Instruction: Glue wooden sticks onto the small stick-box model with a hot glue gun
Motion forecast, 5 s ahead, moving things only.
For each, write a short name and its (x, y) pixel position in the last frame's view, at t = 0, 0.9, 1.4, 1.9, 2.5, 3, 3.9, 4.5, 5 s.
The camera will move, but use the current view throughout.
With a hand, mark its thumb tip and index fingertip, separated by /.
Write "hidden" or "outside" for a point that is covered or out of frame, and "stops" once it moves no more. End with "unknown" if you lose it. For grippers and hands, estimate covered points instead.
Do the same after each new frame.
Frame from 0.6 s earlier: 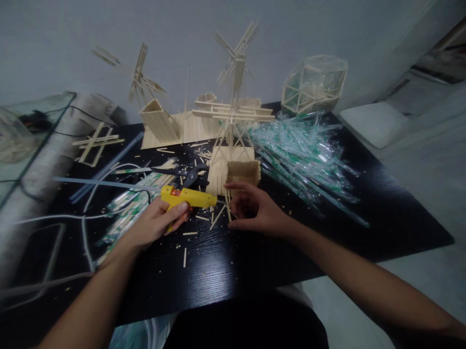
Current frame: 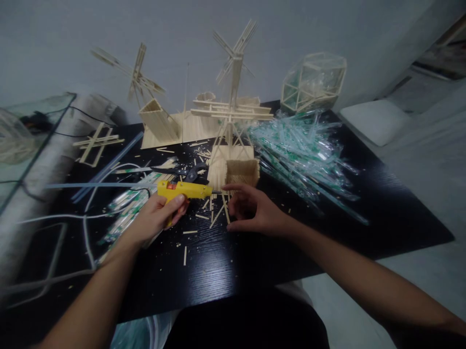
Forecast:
yellow hot glue gun: (181, 192) (157, 175) (170, 177) stops
short wooden stick: (226, 208) (227, 207) (229, 201) (230, 196) (228, 202) (227, 202) stops
short wooden stick: (218, 216) (218, 216) (218, 216) (218, 205) (223, 205) stops
left hand: (185, 196)/(179, 217) (165, 177)/(157, 200) (167, 180)/(164, 193) (216, 205)/(213, 210) (222, 197)/(219, 203) (224, 198)/(221, 205) (227, 197)/(222, 206) (227, 198)/(222, 210) (225, 197)/(220, 205)
right hand: (228, 233)/(222, 190) (231, 233)/(223, 189) (229, 227)/(226, 185) (230, 216)/(229, 180) (230, 221)/(224, 187) (229, 222)/(223, 188) (225, 231)/(221, 185) (225, 230)/(221, 190) (226, 229)/(218, 187)

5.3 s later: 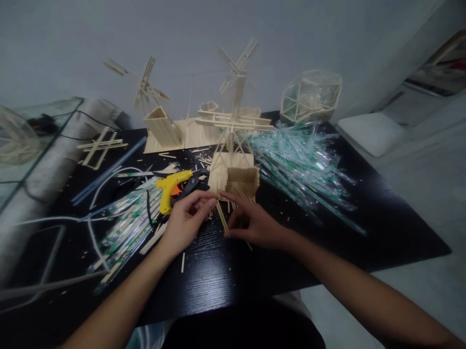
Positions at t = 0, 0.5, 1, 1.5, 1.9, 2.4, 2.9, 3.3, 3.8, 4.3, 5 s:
short wooden stick: (222, 214) (220, 202) (221, 198) (222, 197) (223, 200) (224, 196) (231, 201) (229, 211) (228, 216) (227, 218) (227, 223)
short wooden stick: (221, 215) (219, 203) (220, 199) (220, 199) (222, 201) (222, 199) (229, 201) (227, 212) (227, 217) (226, 219) (225, 224)
left hand: (218, 200)/(217, 199) (205, 194)/(203, 200) (207, 195)/(205, 202) (213, 202)/(211, 190) (213, 205)/(215, 201) (215, 204)/(212, 200) (226, 216)/(224, 210) (220, 209)/(224, 208) (229, 214)/(226, 216) (228, 214)/(226, 218) (230, 223)/(226, 226)
right hand: (226, 237)/(218, 193) (229, 214)/(232, 208) (234, 203)/(235, 196) (234, 201)/(234, 196) (234, 202)/(235, 197) (234, 204)/(234, 186) (230, 205)/(229, 206) (227, 211)/(228, 218) (224, 217)/(228, 223) (226, 218)/(227, 225) (222, 226)/(227, 230)

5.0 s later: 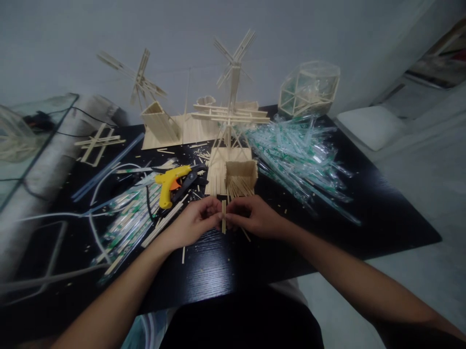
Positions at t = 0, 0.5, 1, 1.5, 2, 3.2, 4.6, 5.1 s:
short wooden stick: (225, 216) (226, 215) (230, 205) (231, 201) (234, 196) (235, 193) (239, 191) (239, 191)
short wooden stick: (223, 216) (220, 215) (210, 205) (206, 201) (198, 196) (189, 189) (193, 186) (192, 185)
left hand: (228, 216)/(224, 219) (224, 211)/(222, 217) (215, 201)/(210, 205) (210, 198)/(204, 200) (203, 194)/(197, 194) (192, 188)/(187, 186) (197, 186)/(193, 183) (194, 186)/(191, 183)
right hand: (220, 219)/(226, 223) (223, 215)/(228, 219) (228, 205)/(230, 208) (230, 201)/(230, 199) (232, 196)/(234, 195) (234, 196)/(238, 186) (237, 190)/(233, 181) (237, 189)/(236, 183)

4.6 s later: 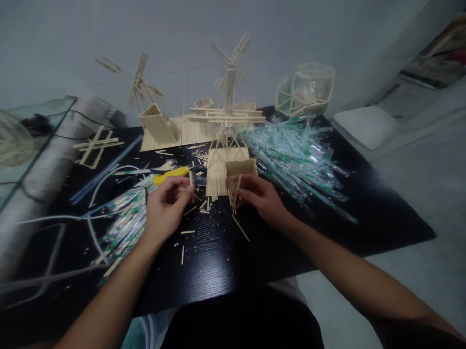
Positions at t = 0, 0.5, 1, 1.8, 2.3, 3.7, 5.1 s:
short wooden stick: (191, 187) (190, 186) (189, 183) (185, 183) (182, 183) (187, 183) (191, 188)
left hand: (196, 187)/(192, 184) (193, 187)/(190, 184) (192, 185)/(189, 182) (188, 183)/(185, 180) (185, 181)/(184, 179) (189, 183)/(187, 180) (194, 188)/(190, 188)
right hand: (235, 191)/(232, 181) (235, 190)/(235, 184) (234, 189)/(234, 184) (235, 188)/(236, 185) (235, 188)/(235, 184) (234, 187)/(236, 184) (233, 196)/(237, 195)

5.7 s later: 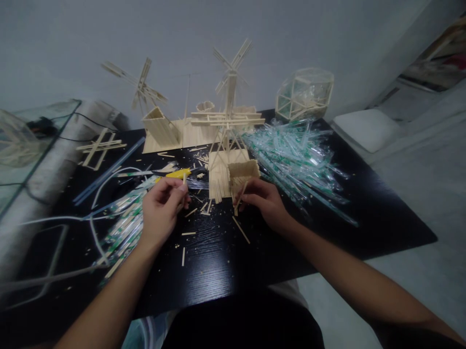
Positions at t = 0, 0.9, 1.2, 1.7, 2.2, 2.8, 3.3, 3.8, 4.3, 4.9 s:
short wooden stick: (183, 187) (180, 186) (179, 186) (180, 185) (182, 185) (183, 184) (186, 185) (193, 188) (199, 193) (206, 201)
left hand: (188, 185)/(185, 188) (182, 181)/(182, 184) (182, 181)/(181, 184) (182, 182)/(181, 184) (184, 183)/(183, 185) (188, 183)/(186, 178) (192, 185)/(189, 182) (200, 190)/(193, 186) (208, 199)/(201, 190) (216, 205)/(209, 207)
right hand: (240, 195)/(241, 195) (237, 193)/(238, 192) (236, 194)/(239, 189) (238, 194)/(238, 191) (235, 194)/(242, 191) (234, 194)/(237, 184) (234, 193)/(239, 190) (232, 198)/(243, 195) (229, 205)/(236, 190) (227, 211)/(242, 205)

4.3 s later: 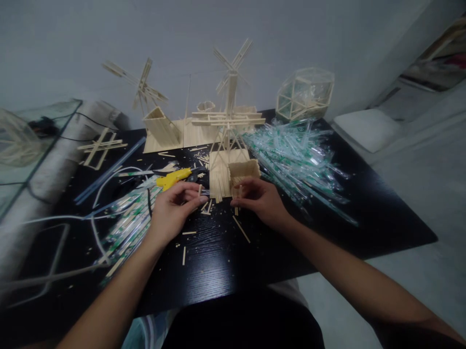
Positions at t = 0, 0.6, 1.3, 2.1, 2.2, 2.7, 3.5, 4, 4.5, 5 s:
short wooden stick: (240, 194) (241, 197) (232, 198) (234, 201) stops
short wooden stick: (199, 193) (207, 201) (203, 202) (209, 206) (213, 206) (215, 207) (217, 207) (220, 207) (226, 211) (231, 204)
left hand: (208, 198)/(201, 190) (216, 205)/(209, 206) (217, 208)/(199, 208) (218, 208)/(216, 205) (218, 208)/(219, 206) (224, 214)/(215, 214) (226, 209)/(218, 213) (224, 211)/(225, 210) (233, 221)/(224, 216) (232, 217)/(229, 213)
right hand: (229, 204)/(236, 189) (227, 211)/(243, 205) (227, 207)/(231, 203) (226, 209)/(230, 204) (226, 208)/(231, 204) (223, 220)/(235, 212) (225, 215)/(229, 207) (225, 212)/(234, 208) (223, 218)/(234, 212) (224, 212)/(229, 207)

